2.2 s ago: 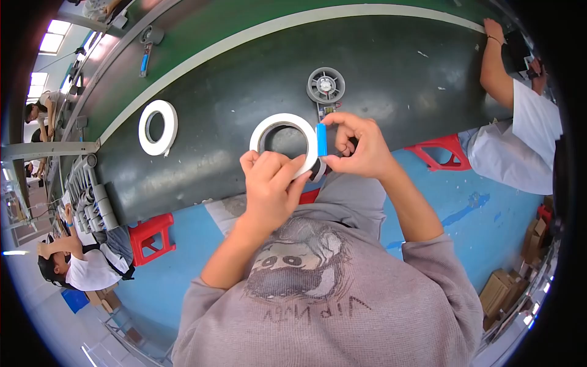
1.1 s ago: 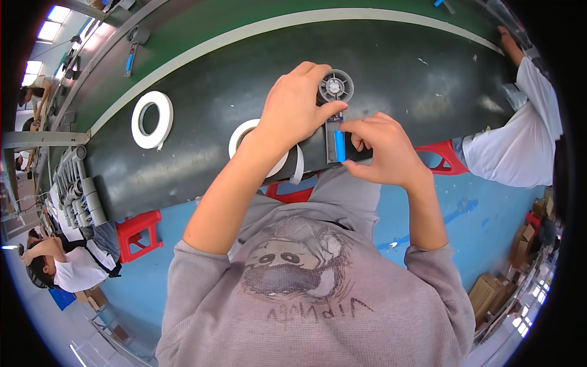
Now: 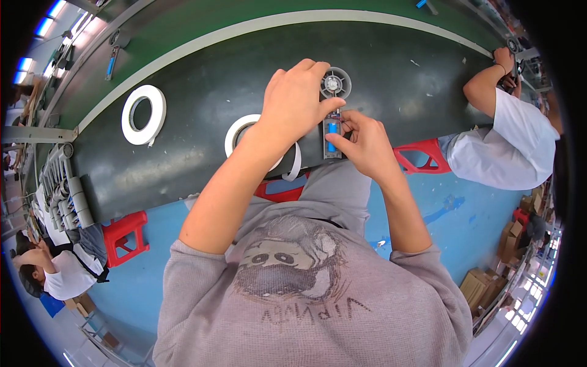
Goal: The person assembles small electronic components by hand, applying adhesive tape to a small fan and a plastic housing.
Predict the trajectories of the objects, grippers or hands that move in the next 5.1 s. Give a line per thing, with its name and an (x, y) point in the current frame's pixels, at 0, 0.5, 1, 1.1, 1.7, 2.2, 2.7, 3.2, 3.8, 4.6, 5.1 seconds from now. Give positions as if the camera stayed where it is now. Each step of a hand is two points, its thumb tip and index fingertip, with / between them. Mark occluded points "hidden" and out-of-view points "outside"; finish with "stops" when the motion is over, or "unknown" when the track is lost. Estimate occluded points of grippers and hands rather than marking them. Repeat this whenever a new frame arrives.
white tape roll with loose strip: (254, 144) (258, 143) (261, 144) (261, 145) (238, 137) (223, 130) (223, 139) (234, 144) (242, 135) stops
gray handheld fan with blue battery: (333, 111) (329, 103) outside outside stops
gray handheld fan with blue battery: (427, 6) (427, 6) (427, 6) (427, 6) (427, 6) (427, 6) (427, 6) outside (411, 43) (406, 91) (395, 94)
left hand: (336, 103)/(325, 69) (260, 144)/(241, 116) (266, 173)/(254, 148) (264, 174)/(253, 154) (261, 163)/(248, 159) (243, 152)/(233, 146) (239, 166)/(234, 155) (242, 172)/(242, 165) (290, 150)/(284, 133) (321, 115)/(319, 128) (321, 118)/(315, 133)
right hand: (332, 136)/(339, 124) (343, 131)/(339, 120) outside outside (272, 138)/(274, 152) (298, 200)/(309, 195) (370, 29)/(366, 26) outside/(394, 5) (363, 88)/(362, 99) (344, 121)/(349, 118) (334, 146)/(339, 132)

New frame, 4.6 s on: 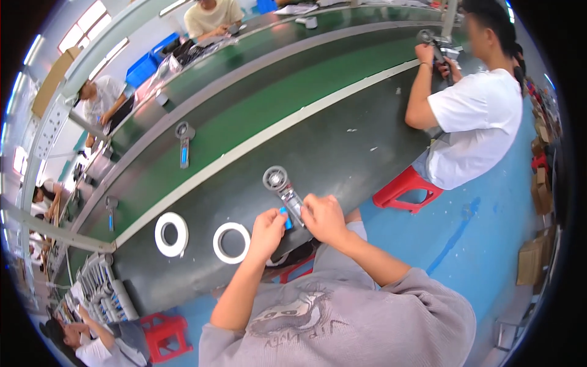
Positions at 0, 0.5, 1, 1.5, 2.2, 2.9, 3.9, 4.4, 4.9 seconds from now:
white tape roll with loose strip: (232, 243) (232, 243) (232, 243) (244, 240) (267, 235) (262, 244) (236, 233) stops
gray handheld fan with blue battery: (287, 195) (282, 200) (279, 204) (278, 200) (278, 199) (272, 196) (264, 199) (265, 198) (258, 202)
left hand: (284, 213)/(285, 223) (283, 216)/(281, 228) (289, 228)/(287, 233) (257, 260)/(251, 252) (279, 260)/(277, 249) (284, 262)/(279, 252) (293, 186)/(286, 171) stops
right hand: (303, 211)/(307, 207) (297, 233)/(296, 223) (301, 240)/(288, 217) (301, 241)/(288, 216) (302, 240)/(287, 216) (300, 228)/(292, 202) (323, 226)/(305, 211) (319, 227)/(304, 211) (316, 212)/(313, 197)

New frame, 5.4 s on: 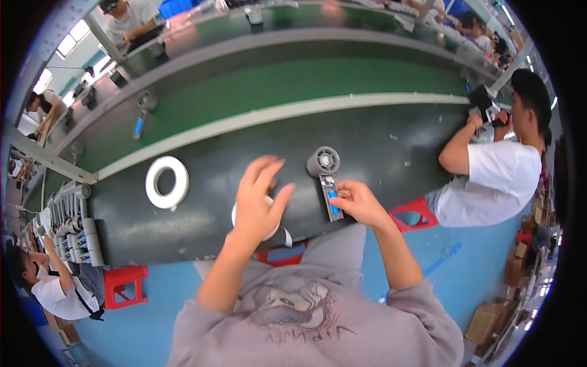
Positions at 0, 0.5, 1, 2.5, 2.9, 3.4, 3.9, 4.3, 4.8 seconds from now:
gray handheld fan with blue battery: (328, 183) (288, 70) (189, 118) stops
left hand: (290, 188)/(281, 166) (247, 230)/(235, 217) (258, 233)/(243, 216) (233, 134)/(232, 139) (239, 134)/(236, 137) (235, 134)/(232, 138) (235, 133)/(233, 136) (239, 136)/(235, 139) (241, 138)/(239, 140)
right hand: (329, 199)/(327, 191) (289, 84)/(291, 84) (327, 130)/(335, 114) (323, 161)/(333, 137) (325, 154)/(335, 131) (324, 153)/(332, 130) (325, 151)/(334, 129) (327, 150)/(334, 129) (327, 139)/(336, 120)

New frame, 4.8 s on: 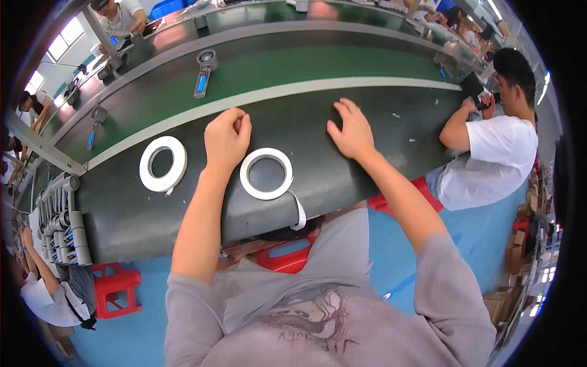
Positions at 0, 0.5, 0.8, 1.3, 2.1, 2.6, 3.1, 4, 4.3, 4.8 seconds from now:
white tape roll with loose strip: (266, 173) (266, 173) (271, 171) (267, 169) (253, 169) (267, 169) stops
gray handheld fan with blue battery: (443, 65) (443, 65) (443, 65) (443, 65) (443, 65) (443, 65) (443, 65) (443, 65) (443, 65) (405, 62)
left hand: (245, 117)/(242, 120) (265, 154)/(263, 146) (263, 209)/(261, 187) (261, 199)/(259, 190) (258, 197)/(254, 188) (244, 164)/(241, 161) (222, 120)/(223, 129) (229, 124)/(229, 133) (230, 125)/(230, 134) (230, 138)/(227, 147)
right hand: (330, 123)/(337, 104) (329, 100)/(337, 90) (326, 121)/(328, 109) (294, 215)/(301, 213) (303, 146)/(306, 149) (319, 90)/(320, 95) (319, 84)/(319, 90) (313, 85)/(314, 91) (328, 86)/(333, 75) (408, 76)/(419, 77)

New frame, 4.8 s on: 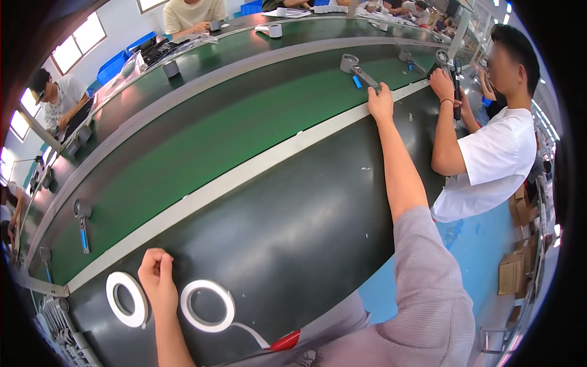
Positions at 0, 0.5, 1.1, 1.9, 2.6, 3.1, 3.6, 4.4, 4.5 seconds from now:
white tape roll with loose strip: (207, 306) (207, 306) (207, 306) (217, 299) (218, 295) (218, 295) (218, 295) (266, 294) (268, 293)
gray handheld fan with blue battery: (360, 72) (357, 75) (302, 189) (298, 255) (313, 270) (322, 312) (303, 289) (307, 281) (307, 281)
left hand: (166, 254)/(168, 263) (167, 254)/(168, 262) (180, 242)/(179, 247) (224, 310)/(222, 302) (292, 244)/(278, 245) (297, 251)/(300, 267) (296, 285)/(283, 276) (285, 316)/(279, 312) (288, 316)/(282, 311)
right hand: (367, 86)/(380, 83) (358, 85)/(359, 82) (333, 178)/(308, 168) (329, 228)/(327, 208) (314, 242)/(307, 230) (312, 277)/(299, 255) (315, 282)/(293, 256) (316, 288)/(294, 261) (316, 288)/(294, 263)

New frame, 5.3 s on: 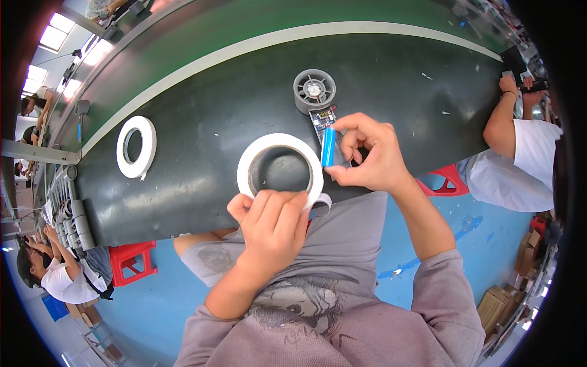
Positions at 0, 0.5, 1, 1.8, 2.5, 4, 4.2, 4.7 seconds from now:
white tape roll with loose strip: (280, 175) (239, 162) (239, 162) (239, 162) (239, 162) (220, 176) (229, 184) (241, 186)
gray handheld fan with blue battery: (322, 117) (320, 118) (322, 125) (320, 127) (317, 109) (239, 3) stops
gray handheld fan with blue battery: (464, 16) (464, 16) (464, 16) (464, 16) (464, 16) (464, 16) (464, 16) outside
left hand: (302, 210)/(302, 199) (277, 124)/(268, 94) (334, 111)/(326, 72) (336, 109)/(330, 71) (264, 128)/(251, 94) (240, 207)/(233, 194) (247, 212)/(240, 201) (261, 214)/(253, 203)
right hand: (332, 170)/(333, 129) (343, 160)/(329, 126) (351, 177)/(340, 143) (352, 148)/(351, 126) (335, 121)/(331, 110) (416, 41)/(420, 35) (440, 31)/(452, 26) (425, 16)/(423, 18)

